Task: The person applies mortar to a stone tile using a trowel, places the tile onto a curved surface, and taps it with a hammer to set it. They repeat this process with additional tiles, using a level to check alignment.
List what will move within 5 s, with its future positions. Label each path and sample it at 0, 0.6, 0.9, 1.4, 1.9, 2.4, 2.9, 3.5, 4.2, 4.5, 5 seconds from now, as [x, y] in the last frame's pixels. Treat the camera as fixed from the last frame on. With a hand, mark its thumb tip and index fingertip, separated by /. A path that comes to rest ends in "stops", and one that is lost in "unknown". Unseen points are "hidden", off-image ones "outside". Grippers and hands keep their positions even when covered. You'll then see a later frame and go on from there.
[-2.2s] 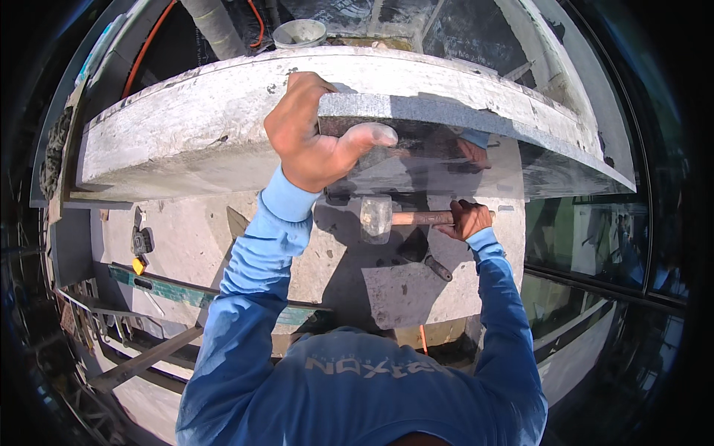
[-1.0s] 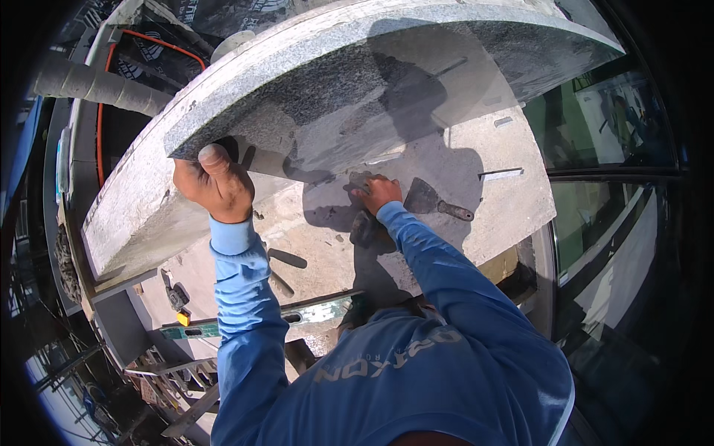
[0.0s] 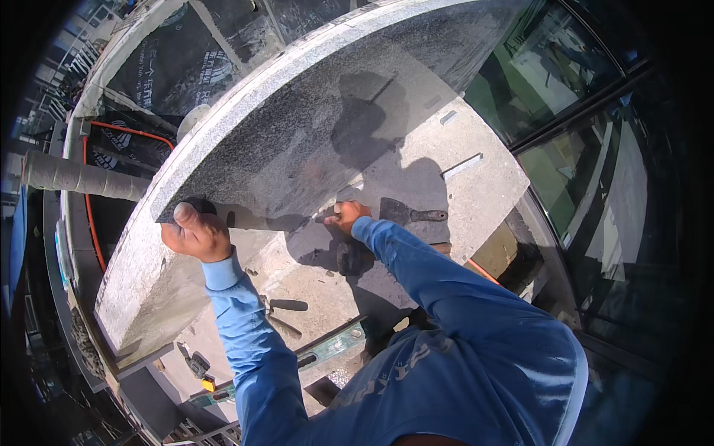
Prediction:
large dark grey granite tile: [340, 134] [336, 80] [336, 88] [381, 71] [409, 71] [374, 96] [384, 120] [337, 125] [379, 80] [379, 95] [407, 79]
small dark stone shim: [337, 212] [499, 139] [507, 87] hidden hidden hidden hidden hidden hidden hidden hidden
left hand: [174, 209]/[192, 200] [245, 65]/[187, 71] outside/[296, 16] outside/[311, 20] outside/[338, 0] [125, 220]/[136, 230] [136, 265]/[150, 275] outside/[222, 43] outside outside outside
right hand: [327, 221]/[341, 213] [495, 138]/[494, 135] [503, 84]/[502, 78] [503, 18]/[474, 8] [478, 22]/[462, 18] [525, 5]/outside [524, 9]/outside [519, 7]/outside [515, 28]/[492, 15] [501, 71]/[487, 68] [486, 49]/[469, 45]

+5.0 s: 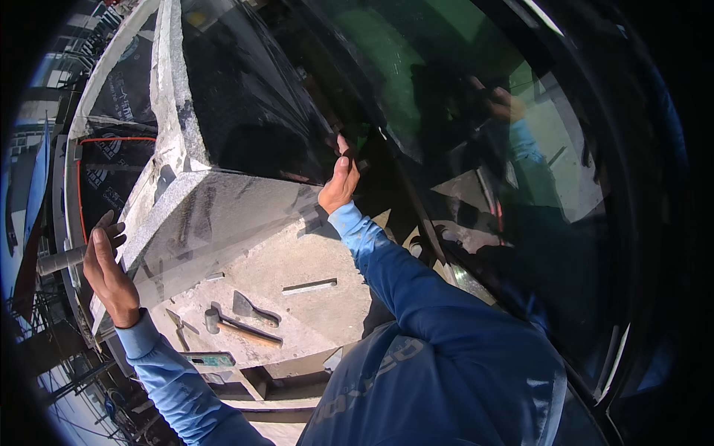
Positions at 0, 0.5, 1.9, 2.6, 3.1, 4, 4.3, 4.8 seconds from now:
rubber mallet with wooden handle: [236, 328] [236, 328] [233, 328] [224, 284] [222, 278] [157, 305] [197, 281] [243, 275]
large dark grey granite tile: [212, 229] [203, 223] [170, 318] [170, 257] [169, 246] [175, 246] [180, 248] [208, 213]
left hand: [93, 233]/[108, 214] [99, 226]/[111, 214] [269, 395]/[260, 390] [120, 289]/[91, 283] [122, 280]/[97, 270] stops
right hand: [345, 161]/[339, 137] [305, 179]/[311, 128] [264, 344]/[254, 332] [239, 296]/[223, 281] [210, 293]/[205, 273] [175, 319]/[168, 299] [206, 298]/[210, 280] [246, 286]/[259, 259]

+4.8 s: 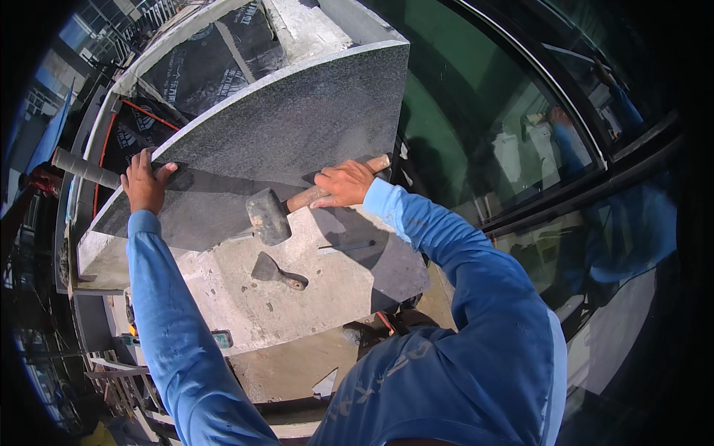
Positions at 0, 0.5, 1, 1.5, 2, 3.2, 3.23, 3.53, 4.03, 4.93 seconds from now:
rubber mallet with wooden handle: [303, 200] [374, 183] [397, 147] [386, 142] [377, 164] [392, 186] [392, 190] [397, 180] [399, 171] [398, 154]
large dark grey granite tile: [284, 145] [303, 130] [308, 119] [304, 126] [316, 126] [324, 126] [324, 124] [324, 123] [326, 124] [311, 123]
left hand: [172, 165]/[149, 151] [220, 130]/[183, 100] [299, 104]/[255, 85] [291, 105]/[248, 82] [276, 107]/[233, 81] [290, 99]/[252, 89] [291, 99]/[252, 89] [291, 99]/[251, 89] [294, 101]/[249, 87] [298, 104]/[254, 85]
right hand: [312, 199]/[328, 181] [353, 203]/[360, 191] [363, 170]/[369, 161] [365, 173]/[372, 161] [348, 189]/[355, 175] [376, 208]/[380, 197] [377, 211]/[381, 201] [380, 202]/[386, 193] [383, 197]/[391, 187] [379, 176]/[388, 159]

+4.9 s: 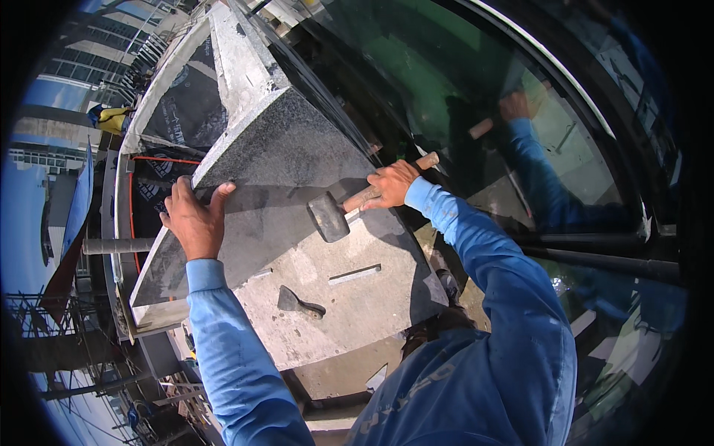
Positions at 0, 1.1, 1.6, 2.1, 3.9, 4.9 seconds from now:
rubber mallet with wooden handle: [358, 201] [342, 254] [291, 311] [252, 278] [309, 302] [309, 302]
large dark grey granite tile: [262, 190] [250, 206] [233, 229] [220, 231] [214, 249] [214, 249]
long aluminium straightedge: hidden hidden hidden [177, 398] [178, 445] [171, 374]
left hand: [233, 186]/[189, 184] [231, 191]/[189, 168] [160, 292]/[138, 282] [154, 283]/[136, 274] [127, 437]/[127, 425] [111, 412]/[110, 399]
right hand: [364, 207]/[375, 180] [349, 266]/[362, 249] [293, 321]/[292, 303] [248, 289]/[253, 269] [236, 403]/[235, 391] [238, 335]/[240, 333]

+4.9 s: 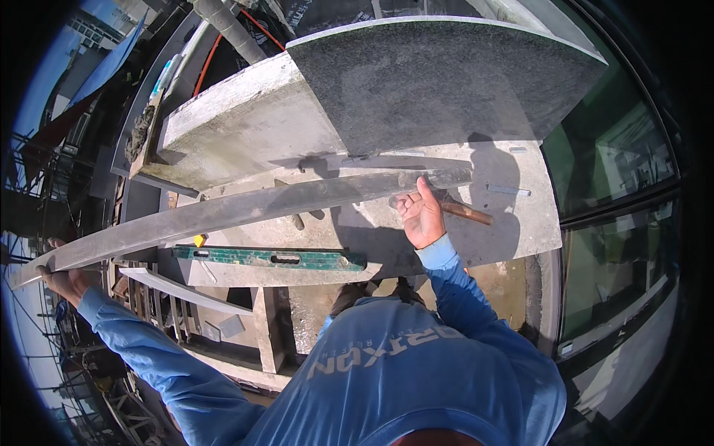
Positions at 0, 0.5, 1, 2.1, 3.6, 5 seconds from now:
long aluminium straightedge: [229, 212] [288, 151] [288, 136] [231, 137] hidden hidden
left hand: [40, 267]/[48, 245] [176, 199]/[185, 192] [189, 184]/[194, 180] [192, 179]/[198, 175] [185, 191]/[191, 188] [209, 175]/[216, 174]
right hand: [422, 181]/[415, 184] [430, 121]/[430, 128] [425, 120]/[425, 126] [443, 124]/[440, 129] [425, 128]/[426, 124] [424, 155]/[424, 149]

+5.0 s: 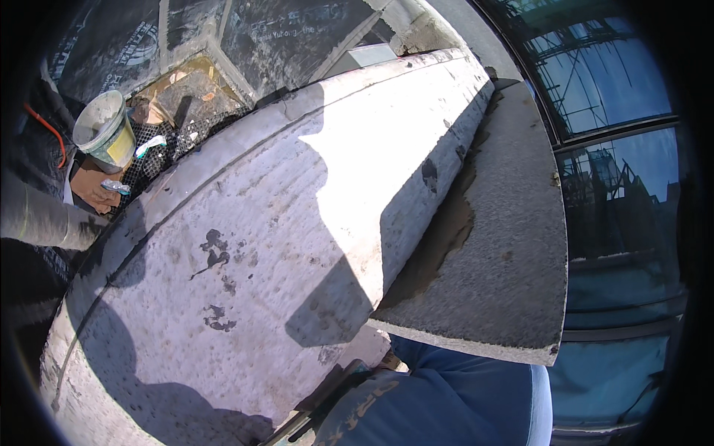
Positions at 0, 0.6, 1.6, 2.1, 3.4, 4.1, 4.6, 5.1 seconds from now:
rubber mallet with wooden handle: [375, 272] [375, 272] [375, 272] [375, 272] [375, 272] [367, 266] [390, 316] [269, 443]
long aluminium straightedge: hidden hidden [286, 375] [308, 419] [275, 426] [271, 435] stops
left hand: [127, 444]/[125, 431] outside/[122, 436] outside outside outside [379, 349]/[367, 346] [406, 334]/[392, 332] [269, 427]/[269, 423]

